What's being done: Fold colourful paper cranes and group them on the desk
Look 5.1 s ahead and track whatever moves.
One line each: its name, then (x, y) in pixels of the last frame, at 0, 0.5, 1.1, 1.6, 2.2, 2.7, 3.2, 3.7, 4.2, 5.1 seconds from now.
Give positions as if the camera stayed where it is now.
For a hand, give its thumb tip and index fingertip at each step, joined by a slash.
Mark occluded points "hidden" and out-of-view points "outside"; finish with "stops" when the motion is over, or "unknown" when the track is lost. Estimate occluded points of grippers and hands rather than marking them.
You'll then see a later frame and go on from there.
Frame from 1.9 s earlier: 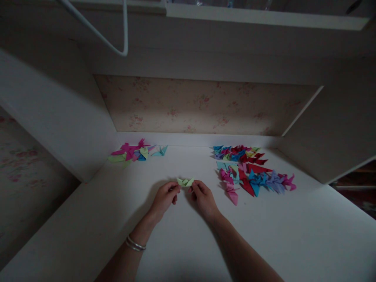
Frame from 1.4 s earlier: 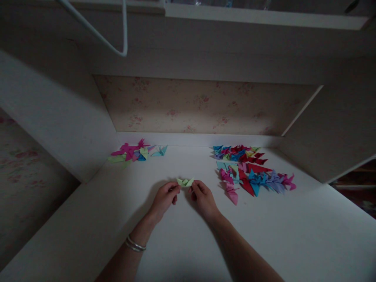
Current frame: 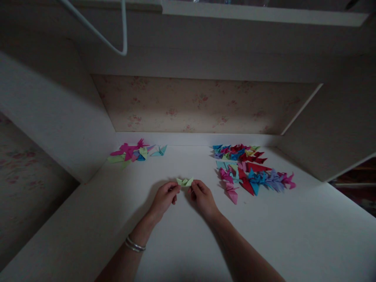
left hand: (181, 186)/(181, 190) (181, 186)/(180, 191) (179, 185)/(179, 188) (179, 185)/(179, 189) (180, 185)/(179, 189) (180, 185)/(180, 188) (179, 185)/(180, 187) (181, 185)/(180, 187) (180, 185)/(180, 187) (180, 187)/(175, 175)

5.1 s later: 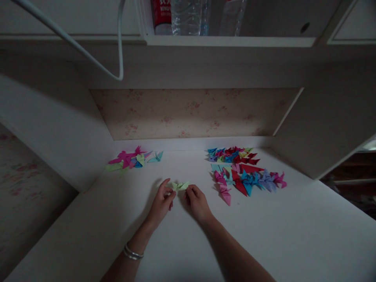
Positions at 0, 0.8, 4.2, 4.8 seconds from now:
light green paper crane: (179, 186) (210, 192) (236, 161) hidden
left hand: (175, 192)/(170, 180) (202, 192)/(201, 195) (236, 157)/(236, 161) (190, 192)/(182, 202)
right hand: (188, 187)/(186, 195) (219, 191)/(219, 200) (210, 206)/(208, 213) (211, 208)/(208, 209)

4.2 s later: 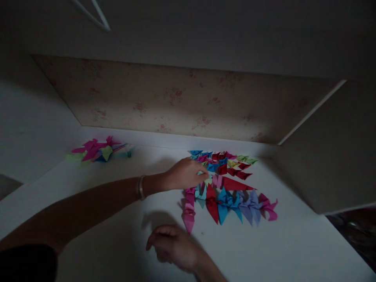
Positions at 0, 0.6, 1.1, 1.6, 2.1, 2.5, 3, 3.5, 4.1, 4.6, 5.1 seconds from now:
mint blue paper crane: (126, 153) (126, 153) (126, 153) (126, 153) (126, 153) (127, 154) (129, 156) (131, 199) (133, 215) (137, 208) (137, 212)
left hand: (208, 176)/(208, 180) (134, 213)/(121, 224) (132, 224)/(121, 236) (131, 227)/(122, 239) (129, 203)/(127, 212) unknown
right hand: (151, 241)/(146, 250) (148, 246)/(145, 246) (138, 250)/(142, 253) (138, 252)/(139, 254) (140, 248)/(140, 251) (140, 244)/(141, 248) (142, 241)/(142, 244) (140, 218)/(148, 206) (122, 222)/(125, 218) (127, 217)/(130, 210) (130, 215)/(132, 208)

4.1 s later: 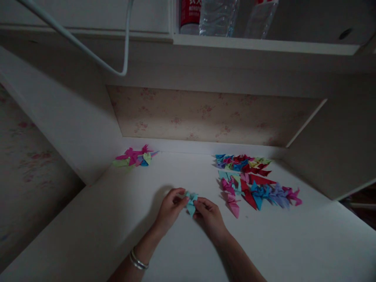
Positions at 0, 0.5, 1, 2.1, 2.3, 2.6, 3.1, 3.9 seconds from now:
mint blue paper crane: (191, 203) (192, 197) (193, 200) (192, 199) (192, 199) (192, 199) (192, 199) (257, 214)
left hand: (188, 197)/(186, 192) (189, 196)/(190, 196) (190, 198)/(192, 198) (190, 197)/(191, 200) (190, 198)/(190, 200) (189, 199)/(190, 201) (190, 198)/(191, 201) (186, 201)/(188, 199)
right hand: (195, 201)/(192, 202) (197, 198)/(192, 196) (198, 197)/(192, 195) (197, 198)/(192, 198) (197, 198)/(192, 198) (197, 198)/(192, 198) (197, 200)/(192, 199) (262, 219)/(260, 221)

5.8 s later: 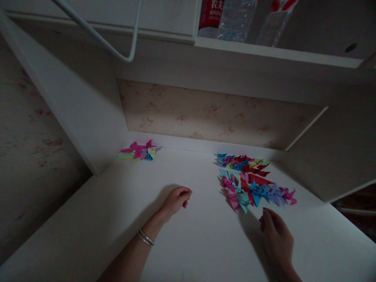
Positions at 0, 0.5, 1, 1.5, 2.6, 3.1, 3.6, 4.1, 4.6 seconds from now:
lavender folded paper: (158, 149) (158, 149) (158, 149) (158, 149) (158, 149) (161, 147) (165, 144) (169, 141) (196, 181)
left hand: (192, 193)/(193, 194) (192, 193)/(192, 194) (191, 191)/(192, 193) (178, 167)/(179, 166) (163, 150)/(159, 151) unknown
right hand: (263, 211)/(260, 211) (193, 205)/(187, 207) (190, 201)/(185, 205) (190, 197)/(184, 199) (190, 195)/(185, 197) (191, 195)/(185, 197) (190, 195)/(186, 197) (190, 195)/(185, 197) (205, 185)/(195, 187)

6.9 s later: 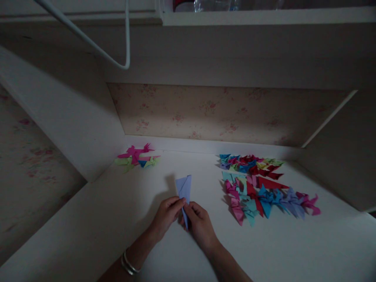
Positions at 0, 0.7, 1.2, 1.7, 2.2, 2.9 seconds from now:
lavender folded paper: (184, 193) (184, 193) (185, 194) (185, 194) (183, 198) (178, 202)
left hand: (186, 199)/(181, 211) (187, 200)/(182, 211) (187, 200)/(182, 211) (186, 200)/(182, 212) (176, 187)/(176, 192) (175, 188)/(176, 188)
right hand: (186, 203)/(182, 216) (186, 202)/(183, 217) (186, 202)/(183, 217) (186, 203)/(183, 216) (186, 205)/(188, 216) (189, 207)/(189, 212)

